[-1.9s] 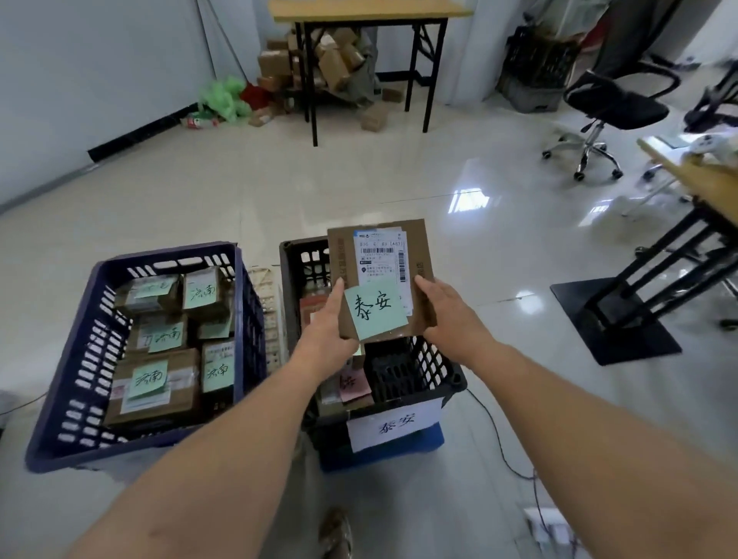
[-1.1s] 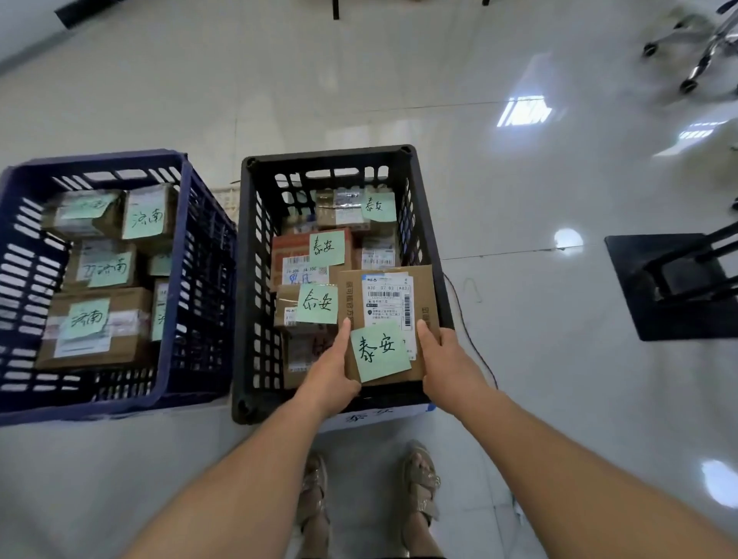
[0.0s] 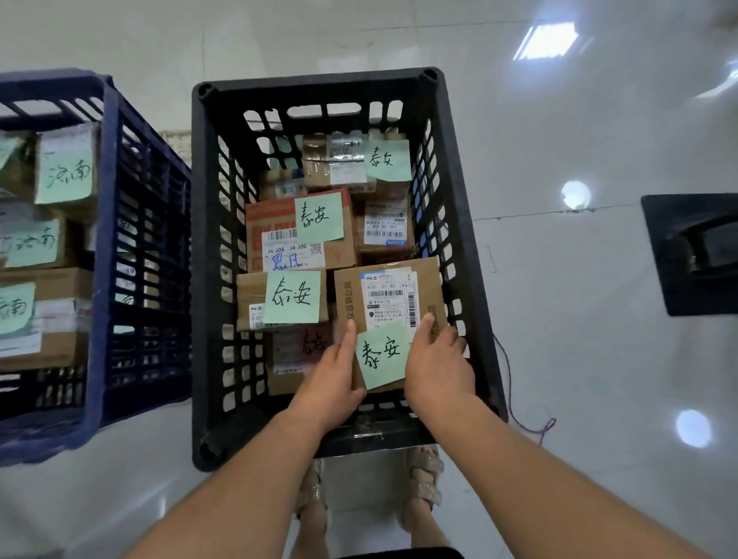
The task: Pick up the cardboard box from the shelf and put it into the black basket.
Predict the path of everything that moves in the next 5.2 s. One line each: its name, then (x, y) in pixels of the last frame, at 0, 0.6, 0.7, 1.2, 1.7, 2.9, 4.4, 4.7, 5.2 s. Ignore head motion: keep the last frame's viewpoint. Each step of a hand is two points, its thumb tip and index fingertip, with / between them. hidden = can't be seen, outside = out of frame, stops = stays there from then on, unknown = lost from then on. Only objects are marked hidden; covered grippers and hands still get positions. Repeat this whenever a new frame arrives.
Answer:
flat cardboard box with blue-marked label and green note: (390, 323) (386, 329) (386, 329) (372, 317) (372, 317) hidden hidden hidden hidden
left hand: (366, 388)/(348, 313) (344, 380)/(357, 336) (341, 378)/(355, 340) (342, 369)/(332, 328) (193, 556)/(124, 434) unknown
right hand: (412, 378)/(433, 310) (415, 391)/(409, 345) (415, 390)/(409, 346) (389, 357)/(385, 331) (232, 534)/(278, 427) unknown

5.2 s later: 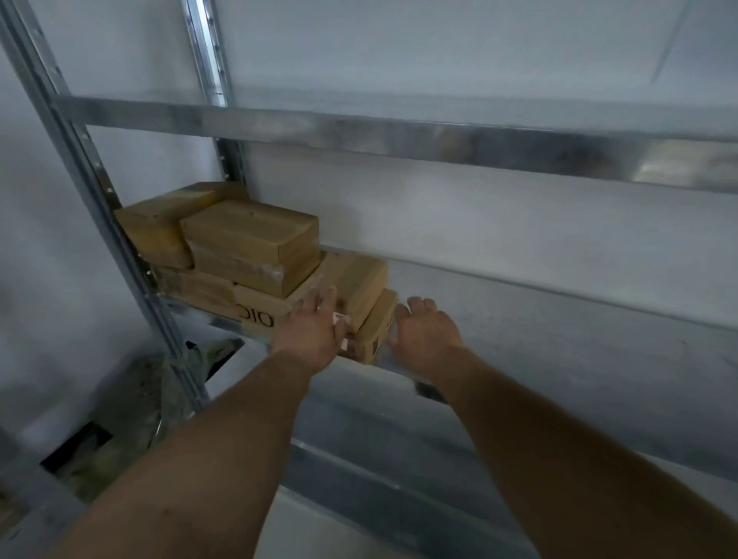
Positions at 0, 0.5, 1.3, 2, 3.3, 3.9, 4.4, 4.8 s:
narrow cardboard box with red-marked label and green note: (352, 288) (346, 288) (421, 288) outside hidden hidden hidden hidden
left hand: (344, 314)/(330, 284) (327, 278)/(324, 273) (391, 307)/(400, 262) (699, 420)/(725, 355) unknown
right hand: (393, 331)/(400, 311) (360, 299)/(372, 298) (430, 325)/(441, 282) outside unknown

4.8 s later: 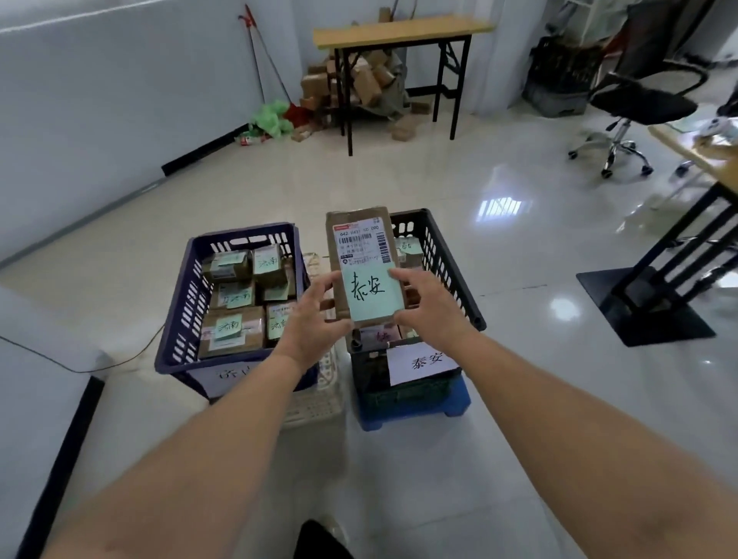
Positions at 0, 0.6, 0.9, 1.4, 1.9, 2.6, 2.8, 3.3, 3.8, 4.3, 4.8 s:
narrow cardboard box with red-marked label and green note: (364, 266) (381, 206) (393, 235) (424, 312) (421, 324) (431, 329) (432, 338) (432, 338) hidden hidden hidden
left hand: (352, 323)/(347, 275) (366, 232)/(363, 199) (384, 253)/(380, 225) (422, 319)/(414, 295) (422, 329)/(414, 307) (422, 327)/(420, 308) (413, 296)/(400, 281) (366, 259)/(333, 250) (260, 357)/(202, 352) outside unknown
right hand: (397, 318)/(391, 270) (398, 227)/(395, 197) (413, 251)/(406, 224) (446, 314)/(437, 291) (439, 323)/(434, 304) (439, 318)/(436, 307) (433, 287)/(427, 279) (373, 251)/(374, 240) (274, 330)/(264, 299) outside unknown

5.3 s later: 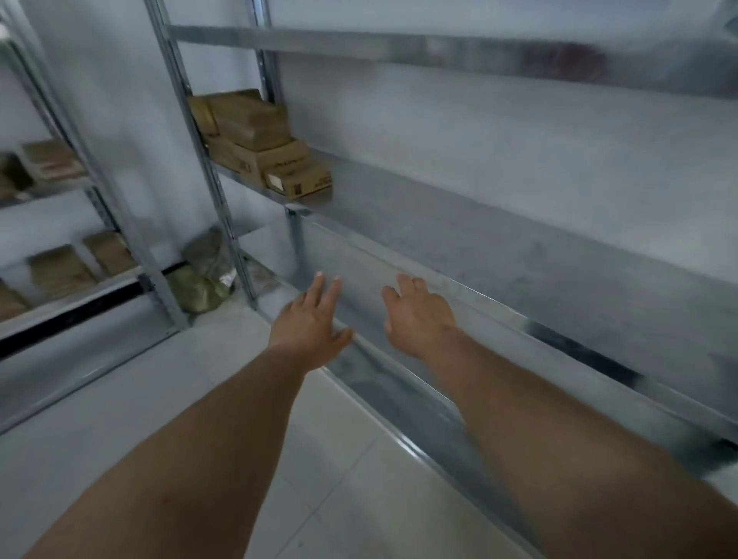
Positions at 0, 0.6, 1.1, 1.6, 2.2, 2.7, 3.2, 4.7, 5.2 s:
clear-taped printed cardboard box with green note: (299, 179) (299, 179) (299, 179) (299, 179) (302, 178) (321, 172) (334, 175) (672, 535) hidden
left hand: (353, 322)/(337, 268) (278, 251)/(260, 215) (245, 191)/(239, 168) (275, 160)/(276, 147) (292, 166)/(293, 162) (303, 167)/(312, 160) (321, 137)/(336, 158) (539, 475)/(645, 468) outside
right hand: (389, 316)/(389, 287) (299, 243)/(304, 227) (267, 185)/(275, 174) (299, 165)/(309, 162) (305, 172)/(313, 176) (315, 174)/(344, 164) (347, 156)/(355, 174) outside unknown

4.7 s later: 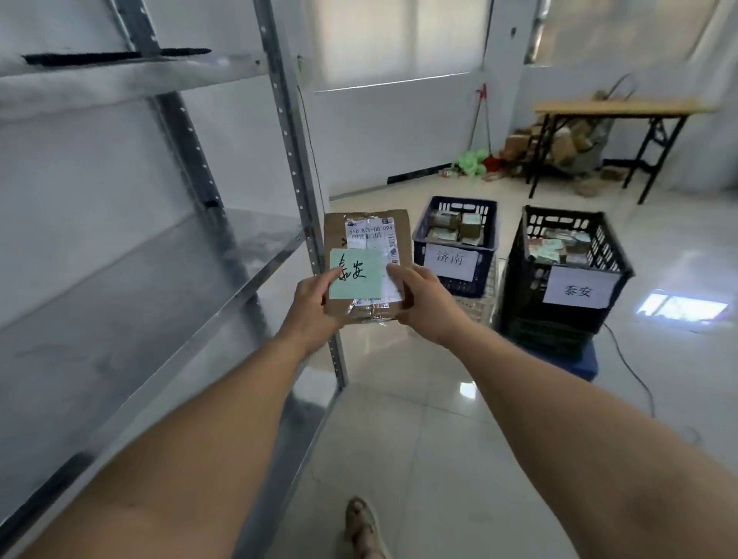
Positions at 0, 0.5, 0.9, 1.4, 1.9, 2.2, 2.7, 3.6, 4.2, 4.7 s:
clear-taped printed cardboard box with green note: (368, 265) (436, 192) (466, 181) (538, 178) (605, 154) (607, 159) (602, 159) (591, 262) (594, 254) (608, 230)
left hand: (353, 318)/(340, 268) (424, 228)/(416, 197) (450, 216)/(449, 187) (517, 208)/(521, 180) (577, 183)/(582, 160) (582, 185)/(586, 164) (580, 182)/(583, 165) (580, 272)/(574, 263) (582, 263)/(575, 257) (570, 214)/(554, 207)
right hand: (394, 314)/(393, 262) (458, 237)/(452, 199) (481, 220)/(484, 190) (549, 211)/(558, 186) (613, 186)/(621, 164) (615, 187)/(621, 169) (610, 183)/(614, 167) (604, 274)/(602, 265) (606, 261)/(602, 258) (590, 209)/(584, 208)

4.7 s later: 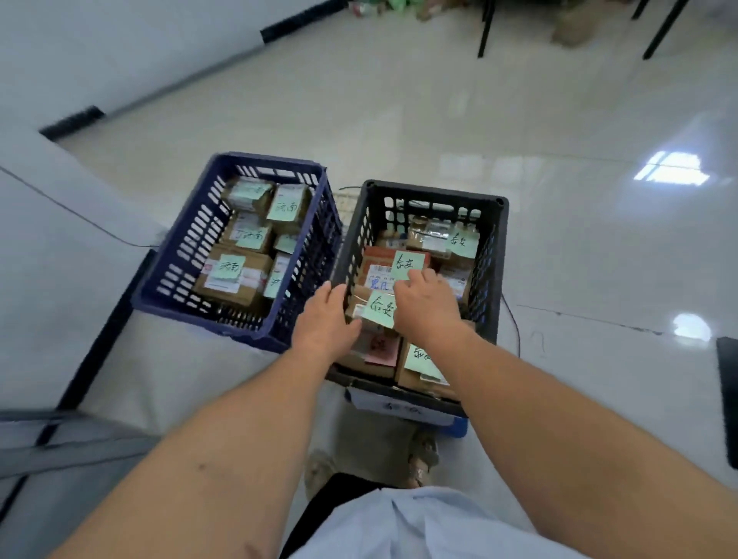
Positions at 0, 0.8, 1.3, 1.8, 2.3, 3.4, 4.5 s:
left hand: (359, 313)/(340, 279) outside outside unknown
right hand: (401, 302)/(399, 286) outside outside unknown

